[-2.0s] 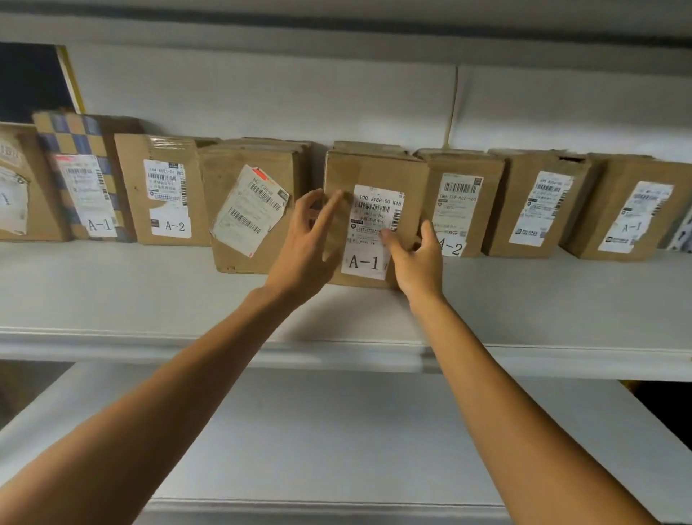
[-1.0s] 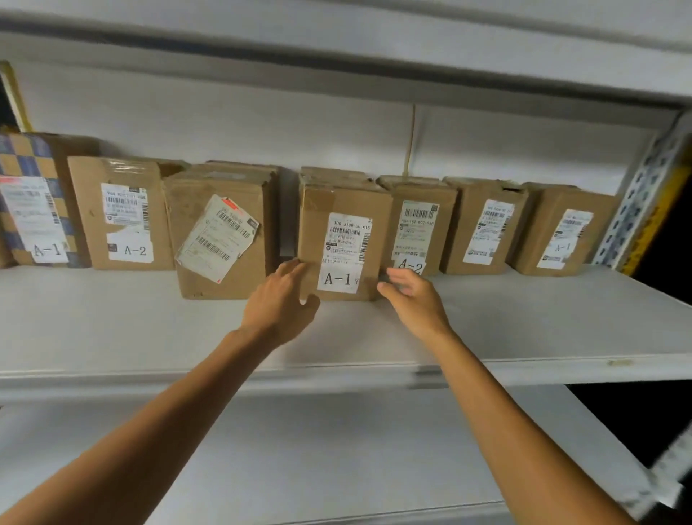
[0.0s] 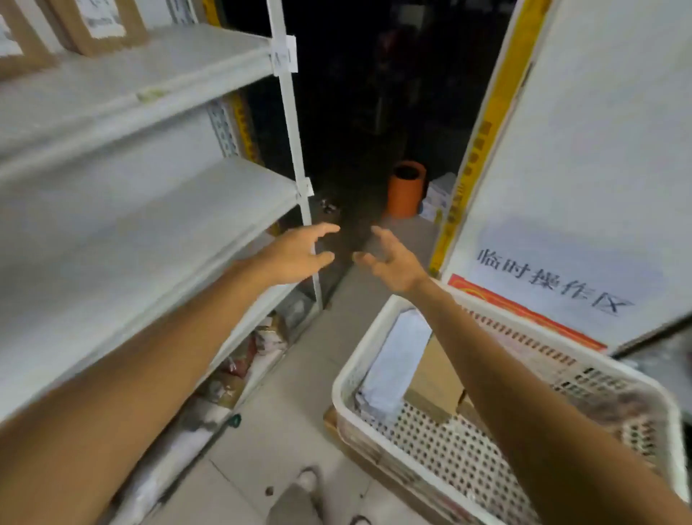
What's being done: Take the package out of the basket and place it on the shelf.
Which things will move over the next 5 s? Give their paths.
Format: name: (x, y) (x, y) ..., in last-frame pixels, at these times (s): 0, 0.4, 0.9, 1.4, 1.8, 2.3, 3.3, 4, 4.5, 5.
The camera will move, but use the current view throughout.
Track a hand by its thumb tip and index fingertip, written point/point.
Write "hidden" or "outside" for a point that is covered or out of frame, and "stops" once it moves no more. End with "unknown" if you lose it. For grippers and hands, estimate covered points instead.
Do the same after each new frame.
flat brown cardboard box with A-1 label: hidden (511, 409) (511, 409) (511, 409) (515, 414) (518, 442) (500, 454) (616, 412) outside outside
left hand: (332, 254)/(338, 226) (426, 341)/(438, 324) (460, 397)/(469, 389) (482, 405)/(488, 391) (488, 417)/(492, 396) (494, 426)/(501, 395) (490, 455)/(479, 419) (576, 414)/(570, 366) outside (511, 36)/outside
right hand: (357, 256)/(372, 231) (460, 351)/(472, 347) (515, 419)/(520, 422) (543, 450)/(548, 452) (531, 450)/(540, 453) (540, 472)/(555, 491) (510, 473)/(519, 469) (632, 436)/(640, 431) outside outside

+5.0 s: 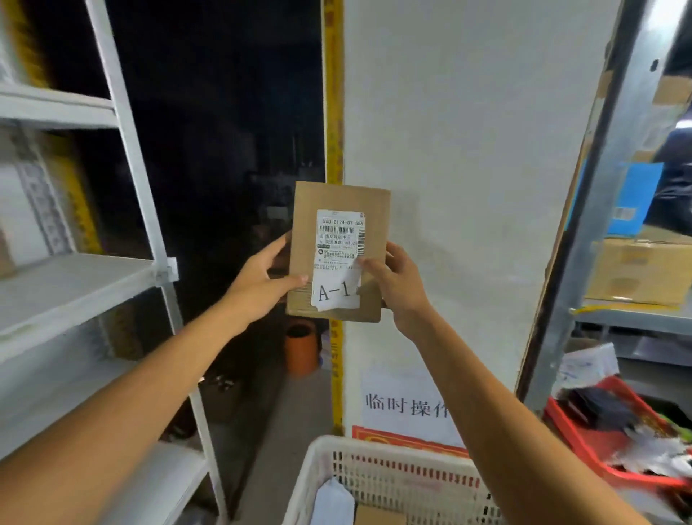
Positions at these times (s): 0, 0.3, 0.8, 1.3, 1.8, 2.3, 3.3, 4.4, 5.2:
flat brown cardboard box with A-1 label: (338, 251) (214, 259) outside outside outside outside outside stops
left hand: (307, 278)/(295, 229) (178, 291)/(153, 241) outside outside outside outside outside (342, 460)/(357, 420) (362, 514)/(366, 493)
right hand: (358, 258)/(365, 240) (237, 263)/(252, 245) outside outside outside outside outside (372, 464)/(396, 442) (409, 520)/(421, 515)

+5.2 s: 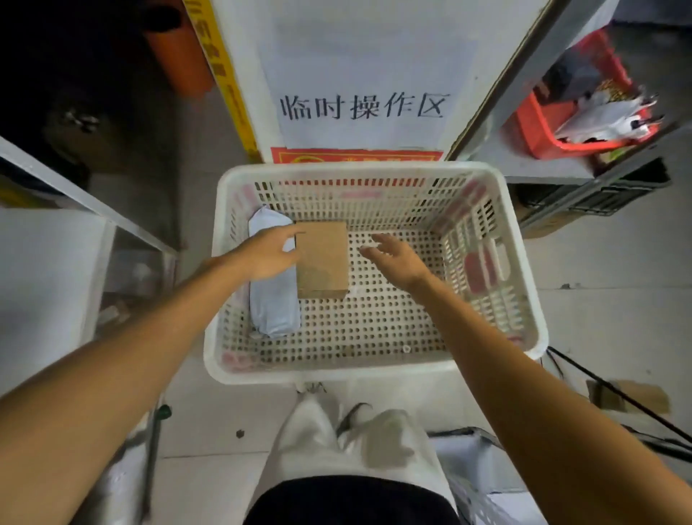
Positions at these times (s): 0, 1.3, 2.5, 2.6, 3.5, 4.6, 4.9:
taped brown cardboard box with white shipping label: (322, 259) (362, 268) (353, 262) (348, 244) outside hidden hidden
left hand: (304, 251)/(305, 228) (363, 294)/(360, 267) (344, 291)/(321, 265) (333, 275)/(321, 258) unknown
right hand: (360, 247)/(372, 236) (377, 277)/(387, 271) (372, 268)/(376, 262) (374, 252)/(374, 246) outside unknown

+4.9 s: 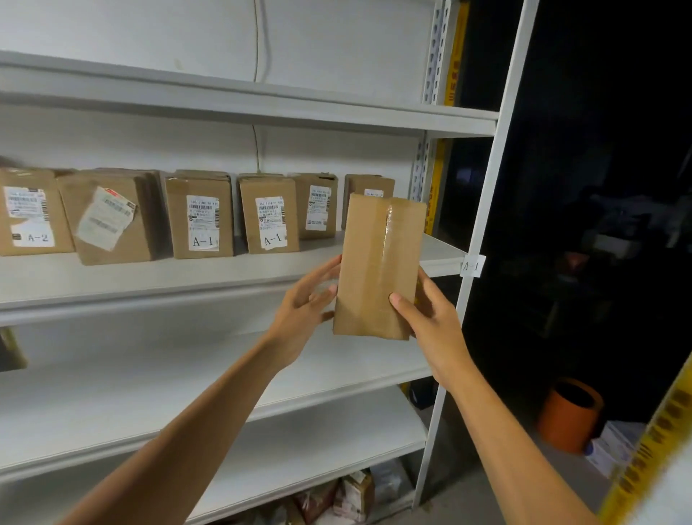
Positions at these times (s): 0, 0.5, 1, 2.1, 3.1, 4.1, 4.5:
taped brown cardboard box with white shipping label: (378, 267) (308, 247) (310, 254) (315, 211) (331, 210) (325, 206) (315, 210)
left hand: (335, 287)/(344, 260) (308, 268)/(292, 233) (295, 272)/(283, 242) (302, 235)/(293, 213) (315, 229)/(317, 196) (316, 244)/(323, 223) (356, 266)/(366, 252)
right hand: (392, 293)/(407, 259) (331, 269)/(355, 242) (326, 284)/(354, 257) (335, 237)/(343, 221) (334, 222)/(349, 216) (336, 232)/(346, 223) (378, 263)/(397, 257)

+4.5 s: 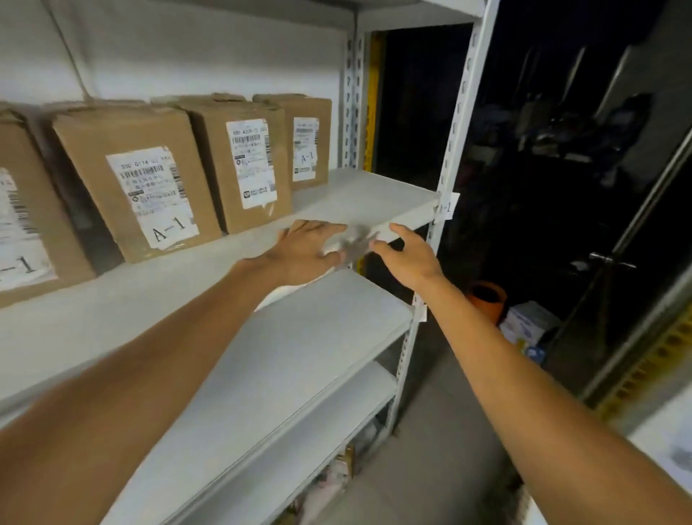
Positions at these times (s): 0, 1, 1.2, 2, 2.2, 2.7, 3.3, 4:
left hand: (341, 250)/(345, 223) outside outside outside outside outside outside outside
right hand: (371, 238)/(388, 222) outside outside outside outside outside outside outside

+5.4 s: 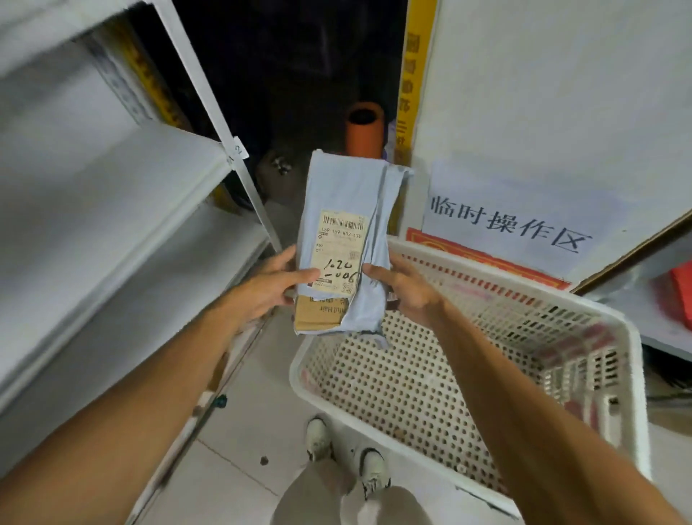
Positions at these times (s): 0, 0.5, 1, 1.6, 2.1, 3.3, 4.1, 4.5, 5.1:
pale blue plastic mailer package: (346, 245) (151, 177) outside hidden hidden hidden hidden hidden hidden
left hand: (321, 276)/(322, 250) (132, 250)/(52, 175) outside unknown
right hand: (365, 273)/(358, 258) (179, 208)/(181, 161) outside unknown

